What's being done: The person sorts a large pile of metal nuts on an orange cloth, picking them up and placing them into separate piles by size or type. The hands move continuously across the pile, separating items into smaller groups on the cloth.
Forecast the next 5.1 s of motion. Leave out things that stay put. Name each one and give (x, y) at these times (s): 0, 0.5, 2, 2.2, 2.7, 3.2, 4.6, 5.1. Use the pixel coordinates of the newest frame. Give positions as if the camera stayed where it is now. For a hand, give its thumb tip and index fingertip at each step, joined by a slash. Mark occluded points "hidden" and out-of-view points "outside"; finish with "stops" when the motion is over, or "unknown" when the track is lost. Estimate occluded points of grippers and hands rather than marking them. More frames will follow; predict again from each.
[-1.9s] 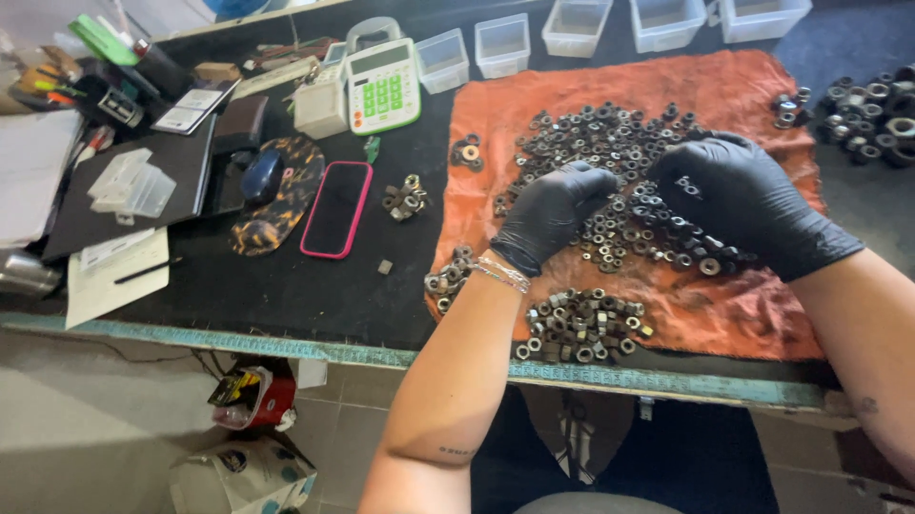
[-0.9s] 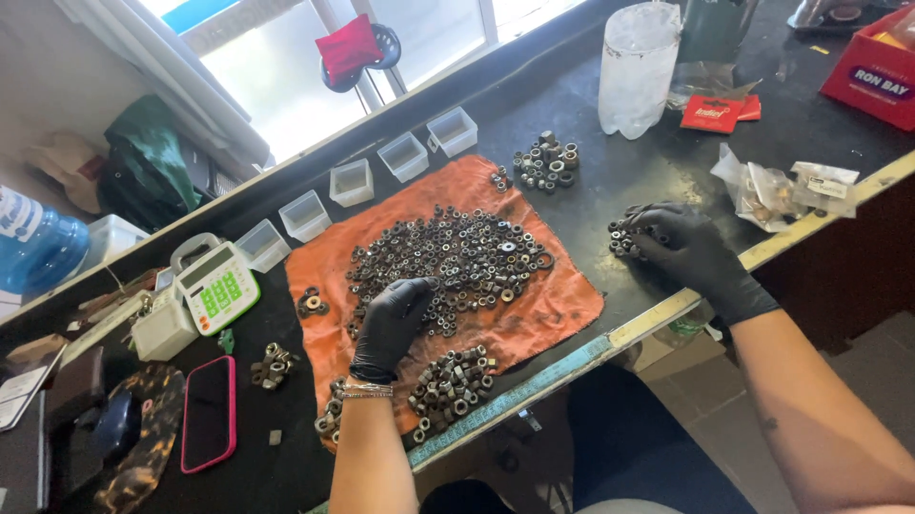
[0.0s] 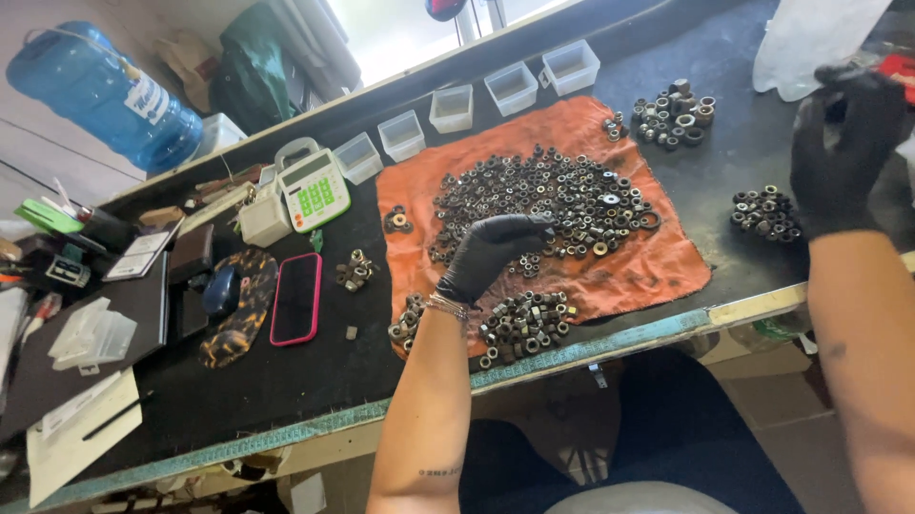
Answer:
small handful of dark metal nuts: hidden hidden hidden hidden (524, 210) (518, 211) (753, 219) hidden
right hand: (827, 98)/(822, 87) (803, 165)/(798, 158) (432, 291)/(426, 309) (443, 274)/(405, 285) (525, 214)/(517, 200) (516, 222)/(516, 203) (746, 220)/(753, 207) (710, 209)/(705, 185)

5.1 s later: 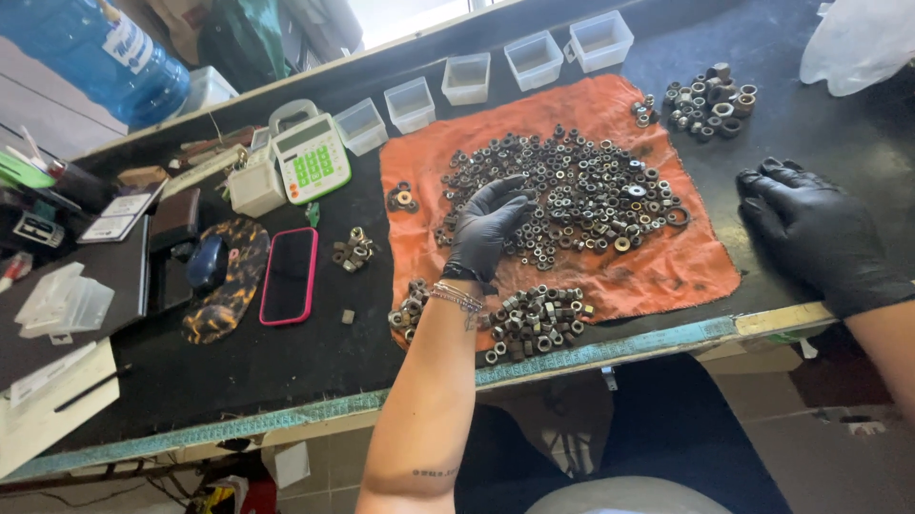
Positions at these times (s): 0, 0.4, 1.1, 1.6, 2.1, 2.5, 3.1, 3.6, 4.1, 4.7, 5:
left hand: (523, 202)/(521, 182) (514, 202)/(512, 183) (506, 214)/(523, 184) (498, 221)/(499, 210) (480, 220)/(498, 198) (476, 224)/(483, 208) (490, 223)/(501, 212) (515, 233)/(500, 218) (514, 232)/(500, 214) (497, 222)/(509, 211) (537, 230)/(533, 212)
right hand: (749, 206)/(744, 179) (775, 180)/(768, 156) (579, 158)/(572, 155) (587, 200)/(569, 177) (576, 206)/(563, 195) (576, 204)/(561, 193) (577, 198)/(564, 182) (578, 203)/(563, 187) (580, 200)/(561, 181) (572, 206)/(566, 200) (560, 228)/(542, 212)

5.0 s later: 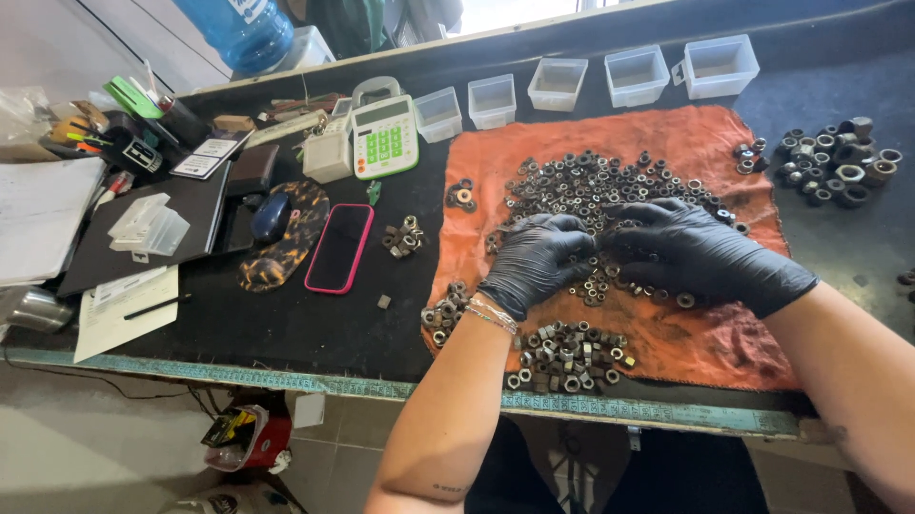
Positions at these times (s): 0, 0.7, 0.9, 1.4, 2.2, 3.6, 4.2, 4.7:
left hand: (593, 264)/(593, 244) (571, 259)/(581, 235) (570, 259)/(584, 244) (584, 263)/(586, 256) (575, 263)/(582, 247) (574, 256)/(583, 246) (605, 282)/(605, 257) (614, 283)/(610, 260)
right hand: (619, 270)/(603, 248) (610, 257)/(581, 242) (608, 258)/(591, 247) (601, 258)/(592, 247) (603, 259)/(590, 247) (609, 262)/(604, 249) (627, 248)/(621, 235) (648, 212)/(647, 213)

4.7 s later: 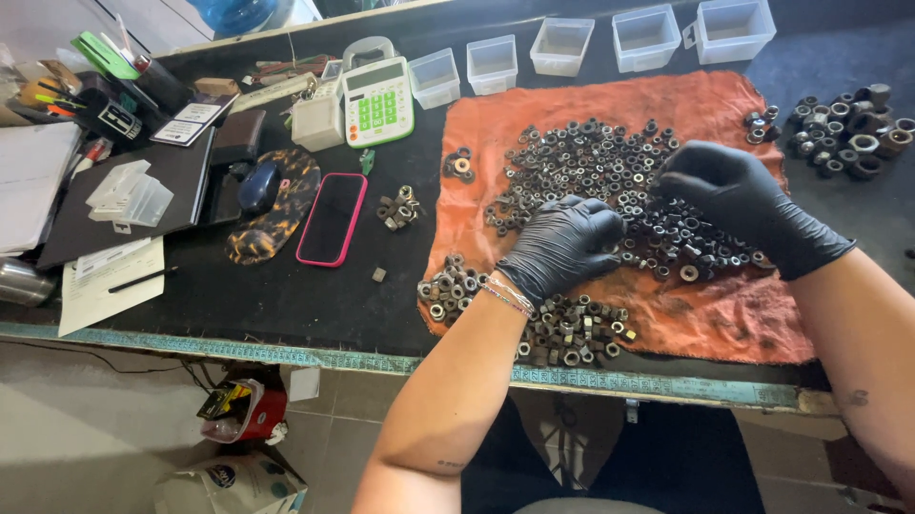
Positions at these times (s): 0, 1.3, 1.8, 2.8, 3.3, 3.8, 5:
small bunch of metal hex nuts: hidden hidden hidden (600, 220) (631, 184) (613, 203) hidden
left hand: (620, 258)/(617, 234) (600, 240)/(612, 215) (595, 211)/(604, 179) (596, 182)/(630, 197) (578, 167)/(627, 192) (580, 166)/(629, 187) (606, 218)/(620, 192)
right hand: (659, 184)/(658, 186) (633, 220)/(626, 209) (621, 238)/(608, 224) (607, 227)/(606, 216) (636, 193)/(635, 170) (630, 213)/(622, 197) (696, 213)/(699, 203)

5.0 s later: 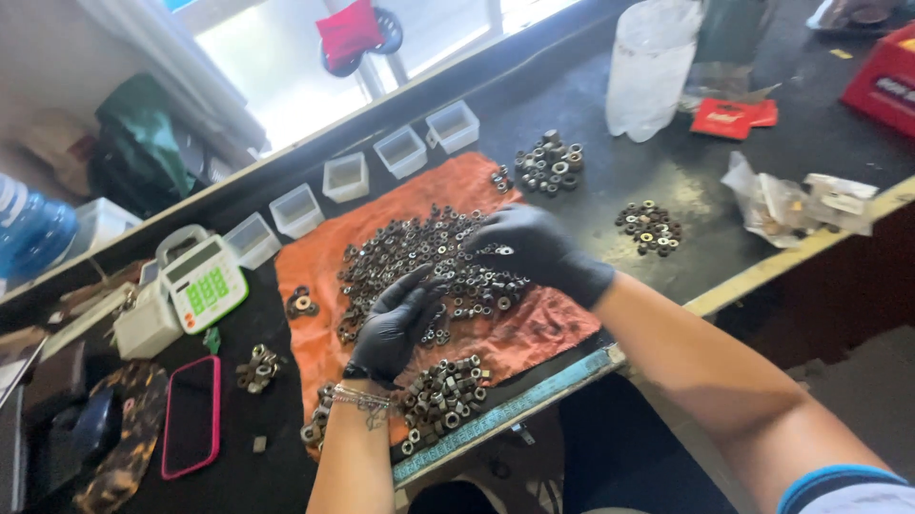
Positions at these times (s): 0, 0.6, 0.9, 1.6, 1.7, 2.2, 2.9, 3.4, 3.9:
left hand: (426, 292)/(429, 268) (392, 285)/(399, 264) (404, 285)/(394, 261) (387, 266)/(389, 253) (389, 269)/(391, 254) (387, 277)/(379, 255) (407, 283)/(388, 249) (399, 285)/(381, 255) (385, 284)/(373, 257)
right hand: (476, 263)/(474, 255) (649, 230)/(653, 213) (641, 231)/(637, 209) (465, 231)/(459, 227) (464, 234)/(459, 226) (470, 233)/(464, 226) (441, 249)/(426, 243) (443, 249)/(434, 237) (459, 233)/(452, 242)

